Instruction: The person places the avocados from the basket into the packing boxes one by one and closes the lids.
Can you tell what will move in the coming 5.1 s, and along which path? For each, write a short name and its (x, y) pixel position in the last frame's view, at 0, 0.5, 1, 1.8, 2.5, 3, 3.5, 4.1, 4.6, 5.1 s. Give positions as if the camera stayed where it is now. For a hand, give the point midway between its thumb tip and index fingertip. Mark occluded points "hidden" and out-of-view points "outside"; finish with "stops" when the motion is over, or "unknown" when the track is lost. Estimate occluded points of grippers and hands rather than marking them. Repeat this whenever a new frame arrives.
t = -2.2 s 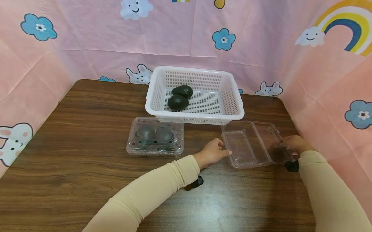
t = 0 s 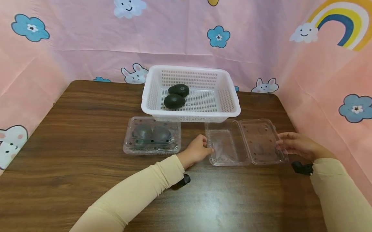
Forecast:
left hand: (204, 145) (202, 144) (201, 144) (198, 143) (196, 143) (198, 138) (194, 122) (176, 103) (169, 91) (169, 80)

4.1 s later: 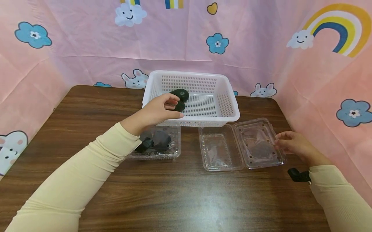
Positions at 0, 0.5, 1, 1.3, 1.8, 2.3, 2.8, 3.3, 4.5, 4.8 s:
left hand: (176, 107) (169, 95) (169, 85) (169, 81) (169, 74) (170, 73) (171, 75) (170, 82) (172, 96) (171, 99)

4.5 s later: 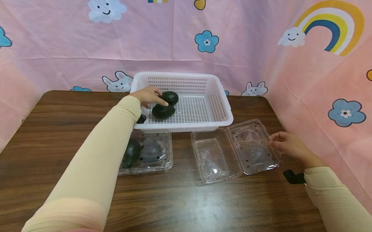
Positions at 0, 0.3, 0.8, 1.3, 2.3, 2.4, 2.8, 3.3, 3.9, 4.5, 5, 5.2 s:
dark green avocado: (163, 111) (163, 111) (163, 111) (163, 111) (164, 111) (165, 110) (167, 103) (169, 95) (172, 88) (177, 89) (181, 92) (185, 97)
left hand: (159, 99) (159, 102) (159, 105) (158, 108) (159, 108) (160, 107) (160, 101) (161, 93) (162, 86) (167, 87) (171, 90) (175, 95)

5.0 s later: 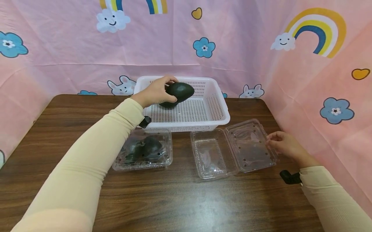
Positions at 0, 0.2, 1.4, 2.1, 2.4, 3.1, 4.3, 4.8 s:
dark green avocado: (180, 92) (183, 96) (201, 114) (210, 125) (212, 129) (215, 138) (215, 142) (214, 145)
left hand: (172, 91) (175, 96) (193, 113) (201, 124) (204, 129) (207, 137) (208, 143) (208, 144)

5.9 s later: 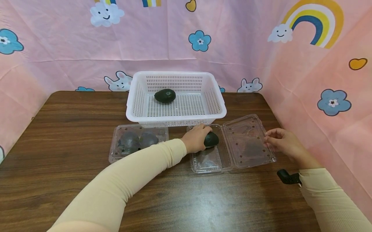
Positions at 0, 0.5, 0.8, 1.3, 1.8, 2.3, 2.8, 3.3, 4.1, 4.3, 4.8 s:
left hand: (203, 139) (202, 139) (202, 139) (202, 139) (204, 136) (204, 131) (198, 118) (187, 106) (172, 93) (169, 89) (163, 87)

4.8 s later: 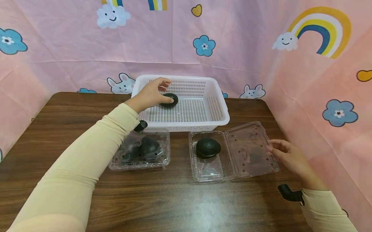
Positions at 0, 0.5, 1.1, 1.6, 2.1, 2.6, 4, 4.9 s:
left hand: (166, 91) (162, 88) (162, 83) (162, 83) (163, 85) (161, 88) (163, 96) (167, 100)

